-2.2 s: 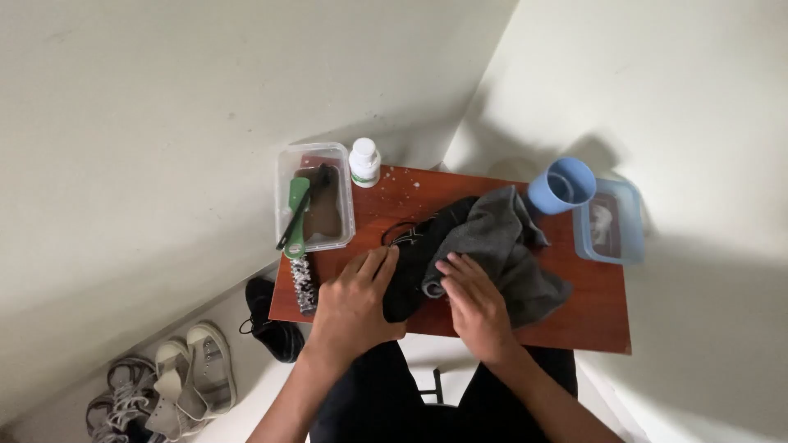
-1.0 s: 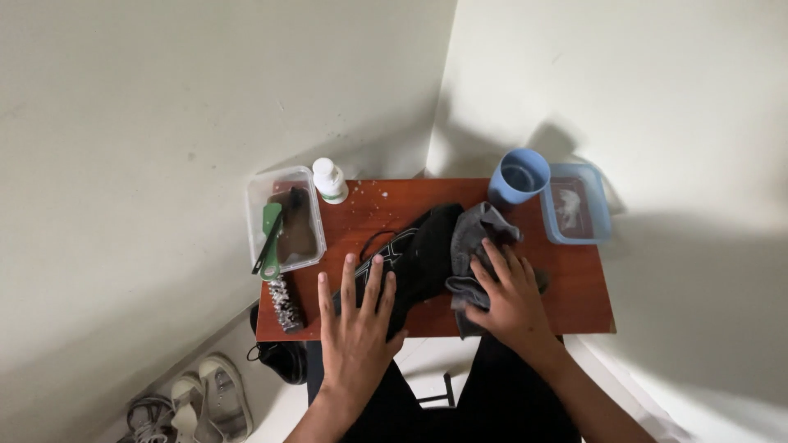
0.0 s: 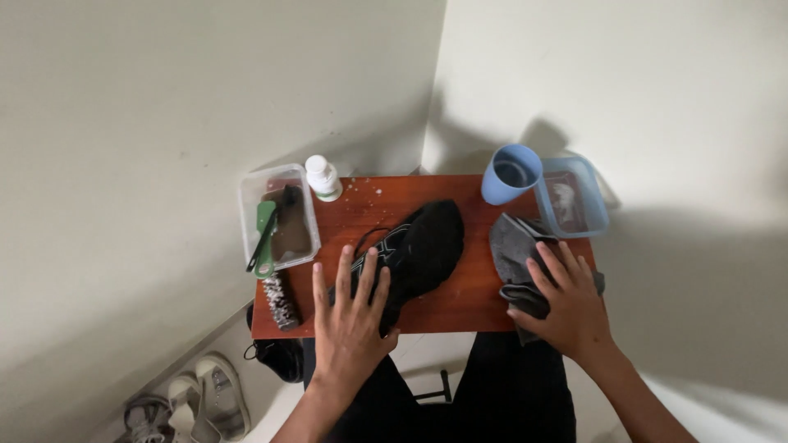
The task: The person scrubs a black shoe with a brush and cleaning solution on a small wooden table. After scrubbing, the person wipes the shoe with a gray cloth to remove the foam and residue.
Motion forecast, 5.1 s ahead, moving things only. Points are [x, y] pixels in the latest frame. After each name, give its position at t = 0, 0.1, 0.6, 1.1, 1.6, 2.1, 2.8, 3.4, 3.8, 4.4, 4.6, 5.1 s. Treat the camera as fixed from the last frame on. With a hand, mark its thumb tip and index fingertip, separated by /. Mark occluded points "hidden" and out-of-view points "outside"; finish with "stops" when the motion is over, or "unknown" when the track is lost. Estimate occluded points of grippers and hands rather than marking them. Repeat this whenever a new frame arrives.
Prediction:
gray cloth: [523, 261] [523, 259] [549, 285] stops
dark wooden shoe brush: [280, 300] [280, 300] [280, 300] [280, 300] [280, 300] [280, 300] [280, 300] [243, 312] [354, 209] [491, 241] [510, 238] [502, 253]
black lace-up shoe: [414, 255] [412, 254] [373, 263] [384, 258] [378, 258] [390, 283] [397, 277] [400, 271] [403, 259] [411, 247] [414, 247] [420, 249]
left hand: [392, 330]/[387, 268] [390, 331]/[385, 267] [383, 315]/[355, 278] [389, 321]/[363, 285] [379, 315]/[376, 302] [389, 327]/[394, 301] [407, 319]/[399, 301] [407, 310]/[400, 298] [397, 313]/[371, 268] [379, 315]/[363, 260] [378, 321]/[371, 256] [386, 321]/[387, 267]
right hand: [511, 311]/[528, 262] [510, 309]/[528, 261] [366, 272]/[355, 225] [275, 299]/[242, 300] [294, 306]/[278, 318] [312, 309]/[250, 323] [292, 309]/[278, 315] [262, 329]/[220, 319] [351, 228]/[335, 192] [493, 257]/[516, 220] [521, 239]/[541, 224] [516, 248]/[501, 224]

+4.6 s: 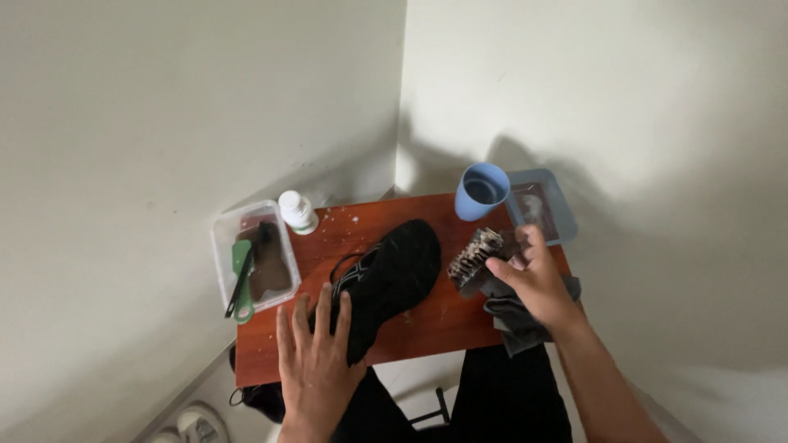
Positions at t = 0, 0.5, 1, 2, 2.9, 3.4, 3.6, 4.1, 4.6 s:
dark wooden shoe brush: [480, 260] [474, 274] [418, 260] [397, 271] [402, 273] [389, 254] [411, 280] stops
black lace-up shoe: [388, 278] [394, 279] [378, 277] [376, 283] [380, 297] stops
left hand: [360, 357]/[345, 293] [367, 356]/[363, 302] [373, 347]/[355, 297] [367, 354]/[359, 299] [383, 356]/[376, 300] [376, 358]/[375, 302] [376, 360]/[376, 304] [384, 363]/[378, 302] [388, 362]/[378, 295]
right hand: [491, 260]/[508, 242] [487, 268]/[471, 245] [427, 270]/[427, 241] [416, 294]/[411, 258] [410, 289]/[409, 250] [391, 264]/[391, 229] [427, 300]/[428, 263] [424, 302]/[425, 265] [416, 299]/[415, 260]

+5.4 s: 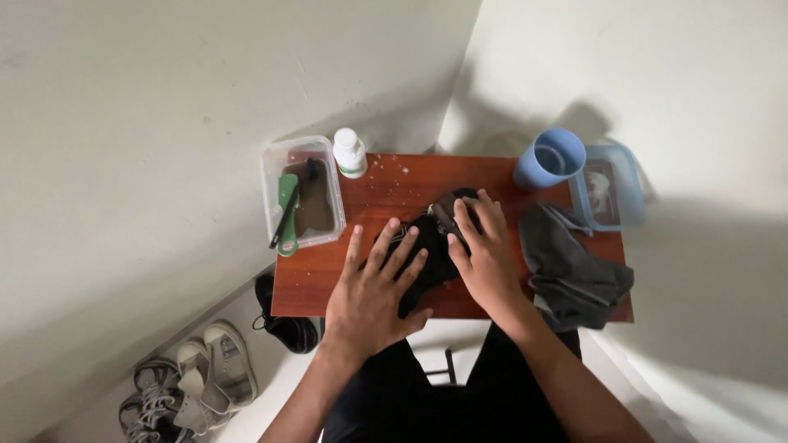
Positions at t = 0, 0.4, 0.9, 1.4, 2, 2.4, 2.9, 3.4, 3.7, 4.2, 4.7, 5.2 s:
dark wooden shoe brush: [449, 221] [451, 230] [451, 232] [446, 224] [448, 218] [457, 241] [452, 224] [456, 233] [460, 250] [464, 248] [456, 231] [453, 226]
black lace-up shoe: [431, 250] [429, 247] [428, 258] [426, 256] [426, 258] [428, 259] [429, 266] stops
left hand: [430, 315]/[426, 252] [418, 316]/[427, 261] [403, 324]/[420, 277] [401, 319]/[421, 270] [408, 320]/[424, 270] [422, 322]/[425, 258] [411, 314]/[422, 260] [427, 314]/[422, 261] [428, 311]/[423, 261] [426, 308]/[423, 261] [424, 314]/[424, 263] [424, 317]/[425, 268]
right hand: [449, 236]/[454, 201] [463, 256]/[470, 216] [457, 246]/[468, 209] [449, 231]/[456, 196] [449, 228]/[456, 193] [469, 265]/[475, 229] [453, 232]/[460, 196] [456, 241]/[467, 202] [466, 273]/[477, 236] [469, 266]/[478, 226] [458, 239]/[467, 201] [452, 234]/[461, 195]

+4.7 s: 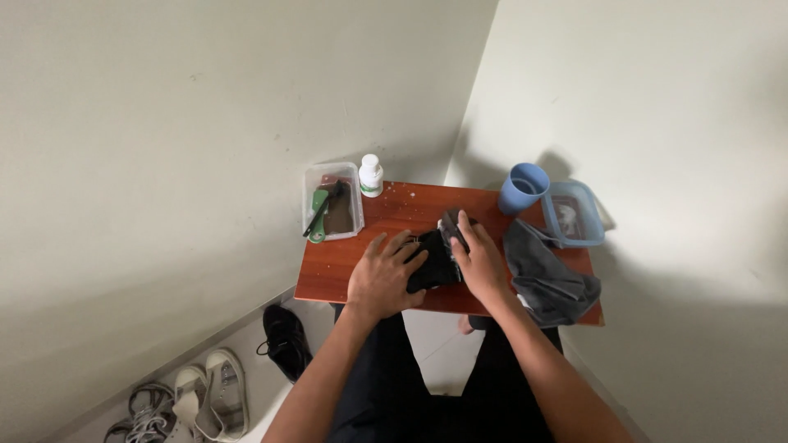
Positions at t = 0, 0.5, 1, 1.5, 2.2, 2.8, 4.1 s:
dark wooden shoe brush: [453, 234] [451, 227] [450, 224] [460, 235] [452, 244] [460, 268] [453, 240]
right hand: [455, 238]/[462, 212] [450, 232]/[457, 204] [450, 226]/[456, 202] [463, 236]/[470, 208] [458, 258]/[468, 229] [463, 289]/[472, 257] [455, 249]/[465, 222]

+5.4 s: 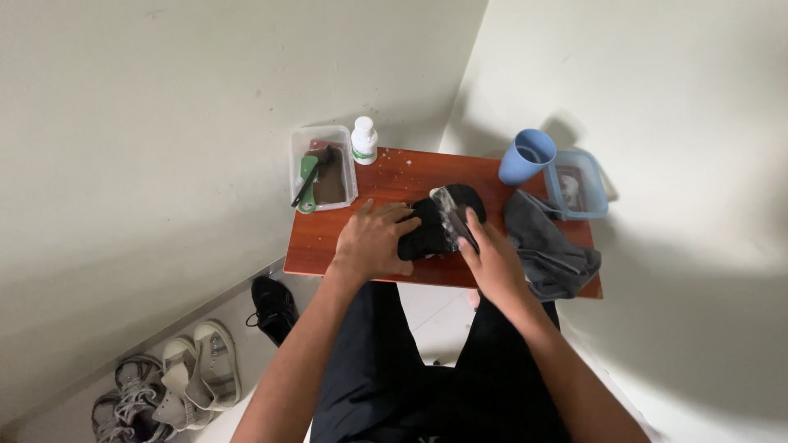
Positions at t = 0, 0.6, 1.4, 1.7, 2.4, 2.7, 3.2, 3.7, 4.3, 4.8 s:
dark wooden shoe brush: [453, 218] [451, 215] [458, 241] [439, 205] [440, 201] [456, 245] [450, 219] [447, 193] [450, 204] [460, 237]
right hand: [460, 238]/[468, 208] [452, 224]/[462, 194] [462, 264]/[471, 232] [437, 211]/[442, 180] [438, 209]/[446, 179] [462, 270]/[473, 239] [454, 228]/[465, 199] [446, 197]/[454, 170] [449, 206]/[459, 179] [463, 252]/[473, 222]

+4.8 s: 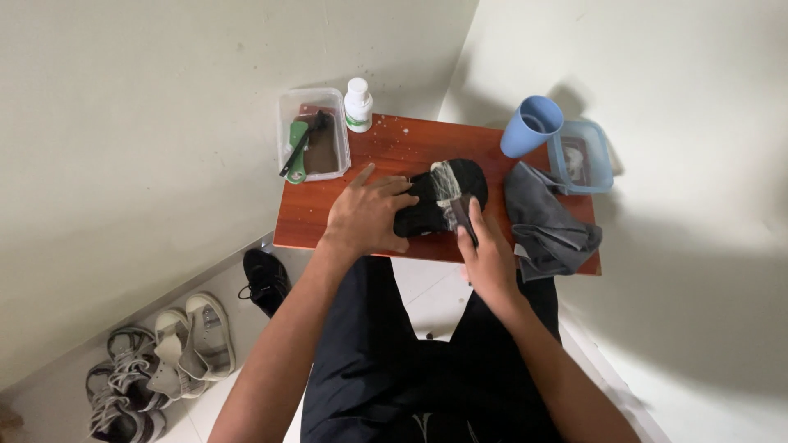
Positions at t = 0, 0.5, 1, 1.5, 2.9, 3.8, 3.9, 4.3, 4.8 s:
dark wooden shoe brush: [459, 212] [450, 194] [444, 164] [447, 178] [444, 171] [457, 201] [456, 199] [448, 189] [447, 190]
right hand: [462, 227]/[473, 196] [458, 209]/[469, 178] [443, 169]/[453, 141] [446, 182]/[458, 152] [444, 173]/[454, 145] [462, 223]/[474, 190] [459, 216]/[469, 185] [449, 199]/[460, 168] [450, 201]/[460, 172]

